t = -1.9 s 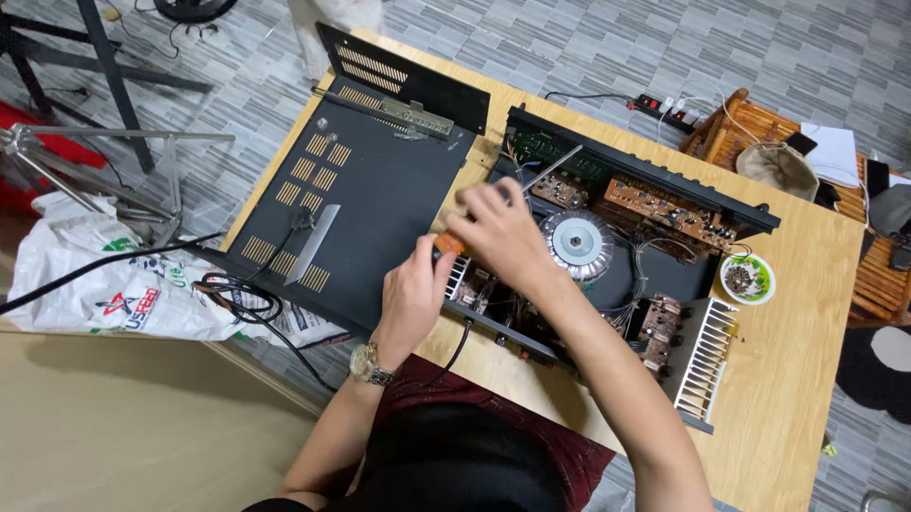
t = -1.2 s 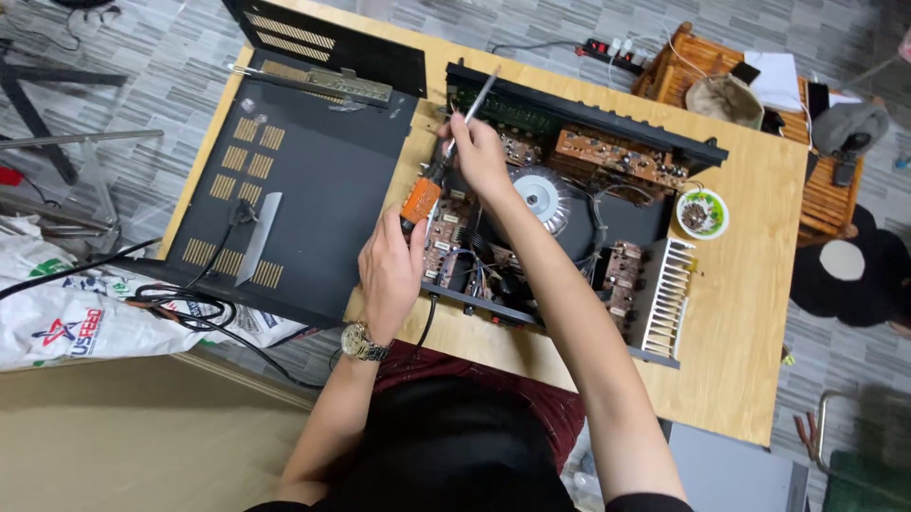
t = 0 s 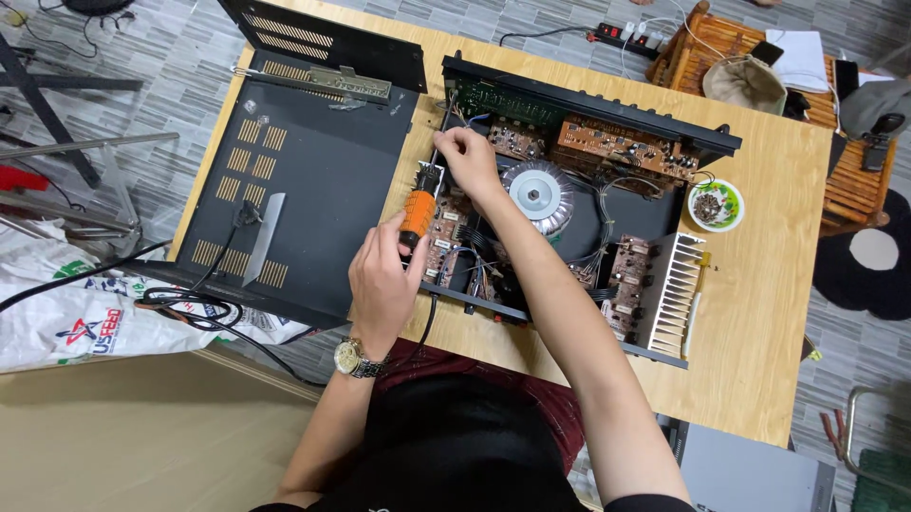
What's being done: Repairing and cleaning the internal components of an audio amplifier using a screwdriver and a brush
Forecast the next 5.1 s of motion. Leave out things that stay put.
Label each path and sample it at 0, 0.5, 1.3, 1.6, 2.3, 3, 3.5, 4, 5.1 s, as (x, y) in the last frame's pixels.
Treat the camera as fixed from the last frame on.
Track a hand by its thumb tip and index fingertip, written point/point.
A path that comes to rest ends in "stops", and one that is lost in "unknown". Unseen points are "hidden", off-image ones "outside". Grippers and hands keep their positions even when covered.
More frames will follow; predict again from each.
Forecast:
left hand: (426, 238)/(407, 216) (417, 232)/(398, 212) (416, 233)/(396, 212) (416, 231)/(396, 211) (415, 232)/(394, 211) (404, 223)/(393, 218) (401, 215)/(400, 227) (407, 238)/(391, 209) (405, 237)/(392, 210)
right hand: (435, 134)/(441, 152) (431, 133)/(441, 154) (430, 134)/(440, 155) (431, 135)/(442, 154) (430, 134)/(442, 155) (429, 129)/(426, 151) (430, 133)/(430, 152) (428, 133)/(428, 148) (424, 129)/(421, 147)

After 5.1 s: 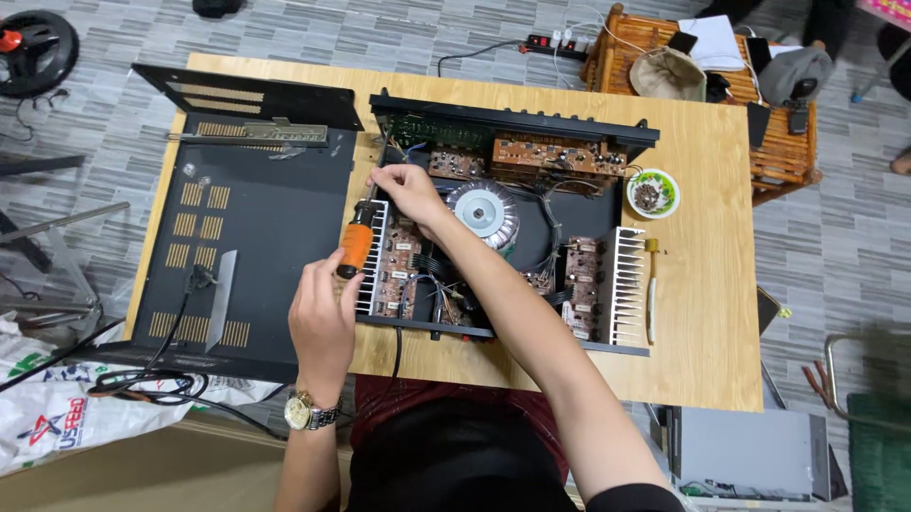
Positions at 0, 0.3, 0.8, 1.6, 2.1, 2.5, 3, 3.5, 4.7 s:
left hand: (360, 277)/(342, 253) (336, 264)/(327, 249) (358, 274)/(323, 247) (346, 262)/(334, 246) (368, 267)/(358, 242) (357, 262)/(339, 261) (355, 262)/(345, 267) (346, 256)/(355, 277) (366, 255)/(352, 280)

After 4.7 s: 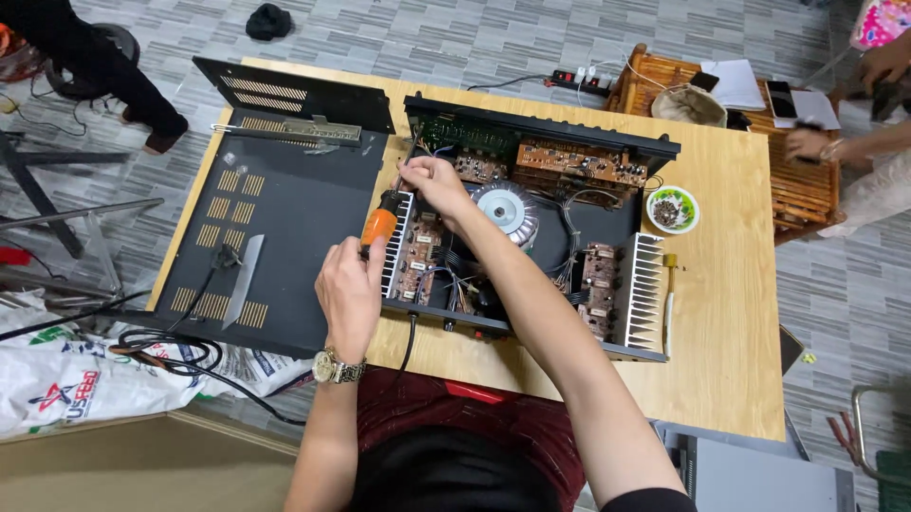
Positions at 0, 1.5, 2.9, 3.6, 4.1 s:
left hand: (383, 239)/(367, 264) (400, 261)/(375, 274) (394, 240)/(371, 248) (386, 260)/(370, 234) (381, 249)/(365, 224)

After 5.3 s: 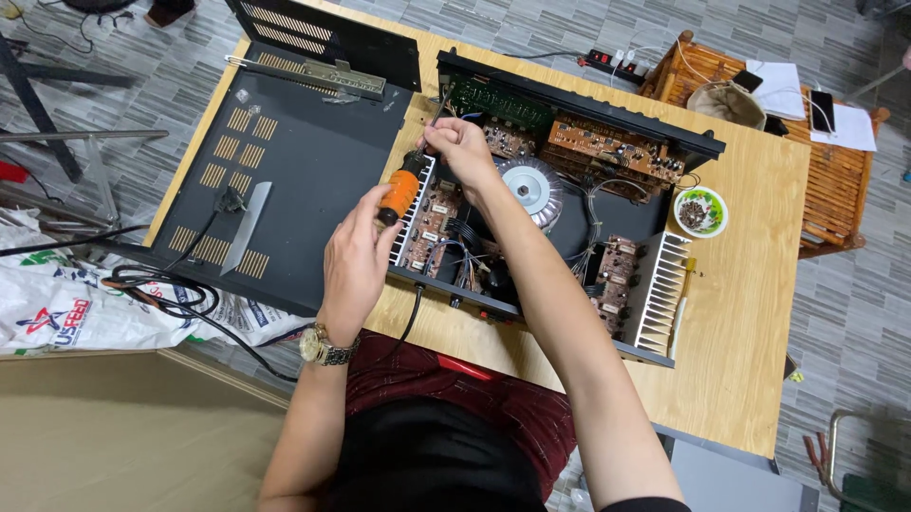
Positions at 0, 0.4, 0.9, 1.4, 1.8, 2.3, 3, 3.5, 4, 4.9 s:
left hand: (400, 225)/(390, 184) (393, 205)/(379, 213) (399, 224)/(385, 187) (395, 206)/(383, 210) (392, 201)/(375, 233) (400, 215)/(381, 194) (403, 221)/(386, 205) (406, 221)/(389, 198) (410, 212)/(387, 213) (408, 217)/(386, 216)

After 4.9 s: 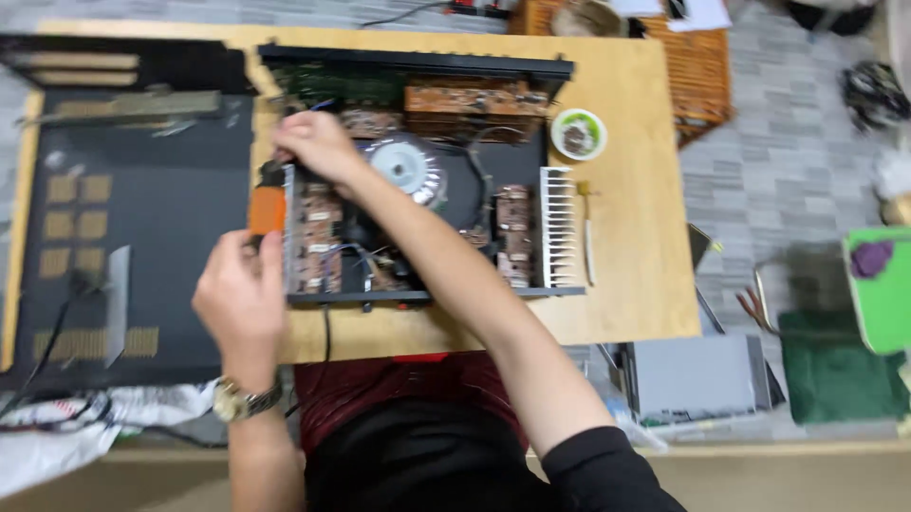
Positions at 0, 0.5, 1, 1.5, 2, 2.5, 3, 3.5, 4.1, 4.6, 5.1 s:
orange-handled screwdriver: (270, 178) (270, 178) (271, 182) (272, 182) (281, 181) (278, 180) (276, 182) (276, 186) (288, 219) (292, 235) (289, 240)
left hand: (278, 232)/(255, 239) (280, 246)/(250, 215) (280, 241)/(252, 240) (280, 240)/(256, 246) (281, 237)/(265, 254) (278, 237)/(262, 258) (275, 240)/(260, 258) (277, 245)/(264, 264) (292, 286)/(275, 297) (299, 304)/(278, 299) (293, 299)/(266, 284)
right hand: (268, 135)/(277, 127) (262, 130)/(268, 137) (262, 133)/(276, 134) (264, 133)/(276, 134) (274, 137)/(283, 129) (273, 135)/(285, 132) (273, 135)/(284, 135) (275, 131)/(287, 101) (290, 92)/(285, 89) (301, 86)/(291, 98) (294, 88)/(293, 101)

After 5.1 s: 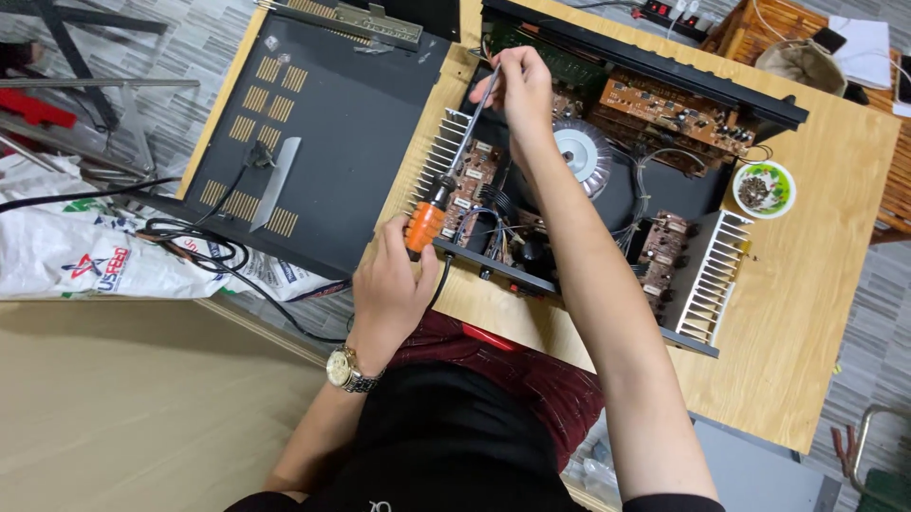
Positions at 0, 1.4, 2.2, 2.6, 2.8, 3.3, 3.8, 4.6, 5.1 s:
orange-handled screwdriver: (441, 192) (426, 246) (425, 253) (428, 257) (431, 258) (561, 335) (662, 384) (717, 296) (801, 362)
left hand: (428, 247)/(410, 223) (431, 268)/(422, 238) (426, 276)/(422, 252) (431, 279)/(426, 254) (432, 279)/(428, 255) (562, 354)/(572, 314) (608, 345)/(625, 299) (560, 66)/(548, 77) (557, 52)/(547, 72)
right hand: (504, 52)/(496, 64) (825, 296)/(814, 287) (750, 269)/(753, 267) (762, 279)/(764, 275) (760, 313)/(759, 309) (605, 388)/(597, 354) (655, 394)/(632, 352) (701, 289)/(692, 282) (769, 356)/(801, 346)

